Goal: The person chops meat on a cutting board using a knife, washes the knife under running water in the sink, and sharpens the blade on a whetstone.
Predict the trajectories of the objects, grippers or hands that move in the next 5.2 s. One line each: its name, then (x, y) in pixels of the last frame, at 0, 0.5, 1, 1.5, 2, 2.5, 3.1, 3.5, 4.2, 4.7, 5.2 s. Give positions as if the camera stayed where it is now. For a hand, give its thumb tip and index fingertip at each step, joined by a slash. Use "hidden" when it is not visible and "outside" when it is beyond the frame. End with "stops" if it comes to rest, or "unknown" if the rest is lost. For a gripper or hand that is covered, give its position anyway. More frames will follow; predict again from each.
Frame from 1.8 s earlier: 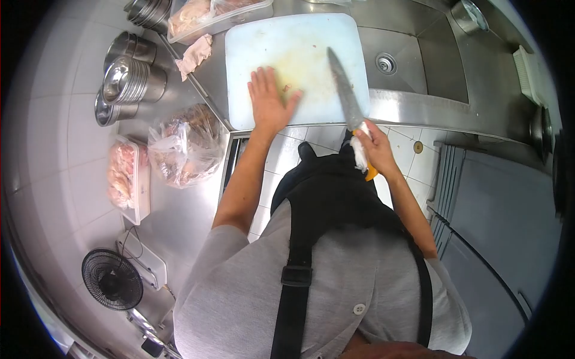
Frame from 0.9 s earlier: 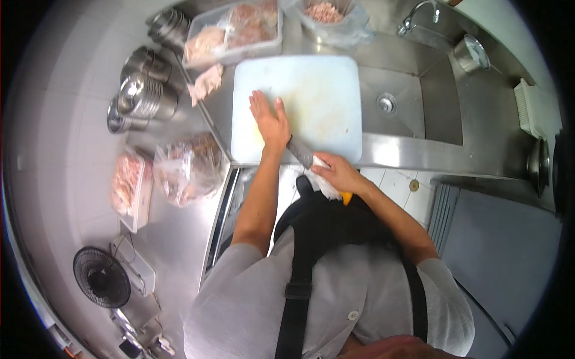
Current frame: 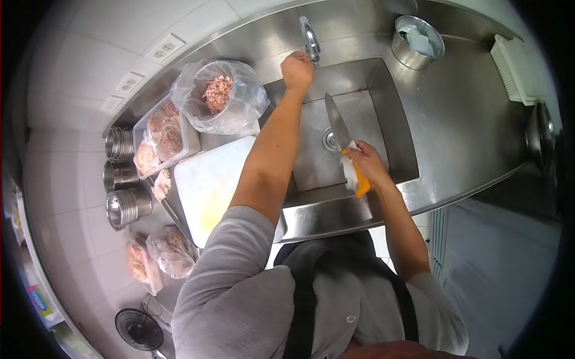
chef's knife with orange handle: (344, 144) (337, 133) (339, 127) (333, 118) (368, 158) (342, 134) (356, 171) (257, 231) (296, 205) (259, 207) (214, 233)
crumpled white paper towel: (349, 169) (338, 156) (345, 133) (346, 139) (374, 181) (350, 158) (368, 196) (283, 248) (311, 226) (283, 228) (232, 240)
left hand: (310, 57)/(300, 56) (335, 89)/(336, 89) (318, 71)/(318, 74) (340, 117)/(332, 127) (318, 85)/(324, 85) (320, 67)/(315, 61) (240, 176)/(245, 185) (164, 220)/(167, 214) (181, 233)/(180, 225) (177, 240)/(179, 233) (178, 240)/(179, 232)
right hand: (348, 150)/(345, 146) (337, 140)/(334, 136) (354, 155)/(343, 135) (354, 150)/(353, 132) (378, 174)/(378, 164) (352, 146)/(351, 140) (364, 188)/(363, 177) (276, 243)/(271, 231) (299, 218)/(294, 199) (271, 220)/(267, 203) (230, 240)/(222, 225)

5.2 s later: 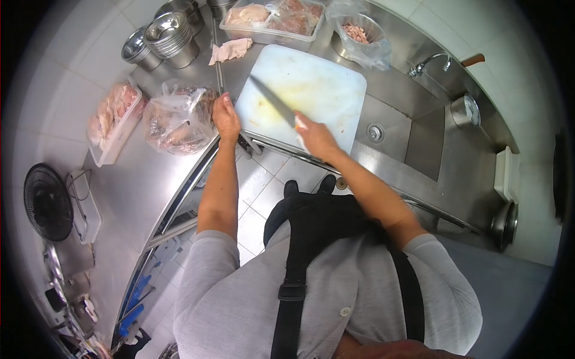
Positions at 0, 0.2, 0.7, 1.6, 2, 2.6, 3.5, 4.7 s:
chef's knife with orange handle: (287, 114) (360, 114) (300, 93) (372, 123) (308, 137) (276, 144) (291, 117) (415, 115)
crumpled white paper towel: (301, 133) (362, 139) (309, 118) (368, 154) (322, 165) (293, 157) (304, 136) (400, 135)
chrome faucet lever: (413, 71) (413, 71) (413, 71) (413, 71) (413, 71) (413, 71) (413, 71) (428, 73)
left hand: (226, 98)/(226, 94) (229, 96)/(227, 93) (230, 99)/(228, 94) (220, 97)/(221, 92) (216, 97)/(217, 92) (211, 97)/(214, 91) (210, 102)/(214, 93) (414, 83)/(410, 75)
right hand: (303, 129)/(302, 113) (360, 125)/(365, 111) (309, 109)/(311, 93) (365, 133)/(373, 119) (323, 159)/(322, 141) (297, 158)/(293, 142) (305, 134)/(303, 117) (417, 122)/(411, 121)

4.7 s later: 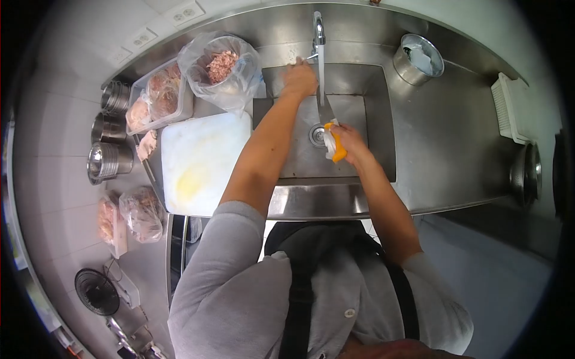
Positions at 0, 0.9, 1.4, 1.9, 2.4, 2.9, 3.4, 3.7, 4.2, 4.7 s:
chef's knife with orange handle: (327, 117) (329, 111) (318, 112) (328, 113) (338, 123) (341, 130) (345, 154) (367, 163) (447, 156) (455, 152)
crumpled white paper towel: (330, 141) (338, 126) (328, 131) (425, 141) (432, 149) stops
left hand: (310, 75)/(304, 65) (329, 106)/(330, 114) (317, 111)/(317, 117) (322, 104)/(323, 109) (324, 101)/(320, 114) (316, 85)/(316, 84) (316, 86)/(316, 83) (319, 113)/(314, 128) (393, 110)/(386, 109) (350, 144)/(347, 143)
right hand: (331, 125)/(326, 126) (341, 139)/(349, 129) (333, 136)/(331, 129) (423, 128)/(434, 122) (353, 152)/(358, 140) (354, 154)/(357, 144) (349, 174)/(355, 172) (362, 191)/(371, 181) (436, 179)/(447, 171) unknown

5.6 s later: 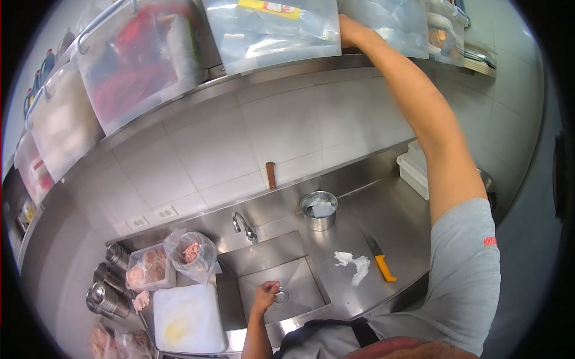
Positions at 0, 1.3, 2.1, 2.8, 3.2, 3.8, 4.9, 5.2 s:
crumpled white paper towel: (356, 265) (356, 265) (356, 265) (356, 265) (356, 265) (309, 266) outside outside
dark gray rectangular whetstone: hidden hidden hidden hidden hidden (378, 234) (201, 318) (202, 318)
left hand: (277, 284)/(278, 284) (286, 283)/(287, 283) (280, 299)/(280, 298) (291, 281)/(291, 281) (330, 250)/(326, 244) (309, 270)/(309, 266) outside outside
right hand: (325, 38)/(326, 32) (323, 36)/(324, 36) (330, 31)/(330, 32) (344, 40)/(357, 34) (442, 89)/(450, 100) (377, 227)/(384, 221) (207, 330)/(208, 321) (240, 318)/(241, 310)

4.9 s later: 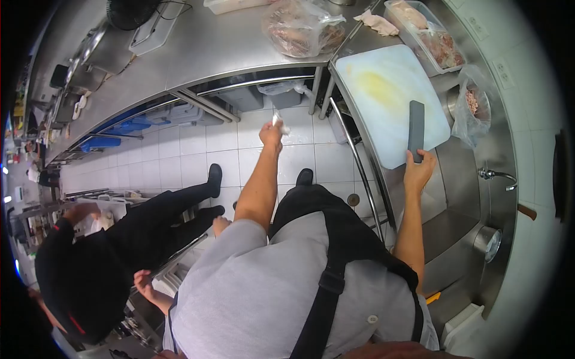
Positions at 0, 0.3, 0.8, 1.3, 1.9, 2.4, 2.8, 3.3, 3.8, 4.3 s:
chef's knife with orange handle: (434, 297) (434, 297) (443, 292) (437, 287) (417, 168) (418, 159) (430, 143) (410, 154) (409, 162) (407, 161)
crumpled white paper towel: (279, 123) (268, 77) hidden hidden hidden hidden hidden hidden hidden hidden
left hand: (281, 121)/(277, 120) (267, 79)/(261, 78) (286, 136)/(289, 142) (313, 112)/(311, 106) (370, 91)/(371, 85) (409, 105)/(414, 98) (423, 161)/(426, 120) (423, 136)/(425, 116) (423, 145)/(423, 123) (422, 146)/(421, 124)
right hand: (412, 150)/(422, 150) (433, 194)/(440, 194) (438, 291)/(441, 295) (438, 288)/(439, 292) (432, 184)/(426, 180) (432, 173)/(427, 171) (442, 160)/(437, 157) (424, 175)/(418, 172) (424, 178)/(420, 176) (420, 174)/(418, 174)

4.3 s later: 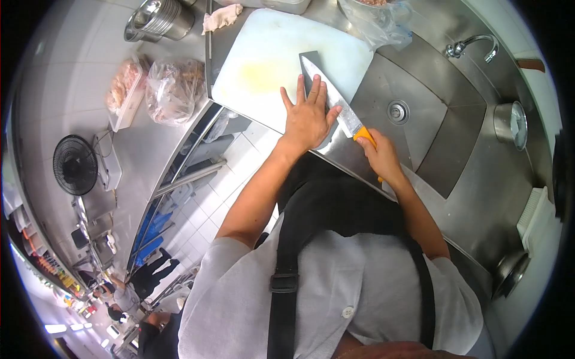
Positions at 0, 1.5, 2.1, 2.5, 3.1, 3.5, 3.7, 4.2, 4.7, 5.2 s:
chef's knife with orange handle: (346, 117) (341, 125) (323, 89) (328, 97) (347, 128) (347, 135) (325, 101) (314, 101) (317, 107) (356, 153)
left hand: (335, 102)/(320, 78) (340, 121)/(324, 96) (306, 75)/(291, 57) (316, 87)/(300, 66) (334, 110)/(323, 86) (335, 113)/(321, 88) (316, 81)/(299, 61) (305, 83)/(288, 66) (301, 92)/(289, 73) (345, 134)/(336, 106)
right hand: (357, 131)/(359, 128) (356, 140)/(361, 138) (343, 109)/(334, 88) (351, 123)/(343, 100) (367, 151)/(362, 124) (372, 157)/(367, 129) (353, 126)/(346, 99) (343, 113)/(335, 93) (347, 117)/(338, 96) (376, 159)/(369, 161)

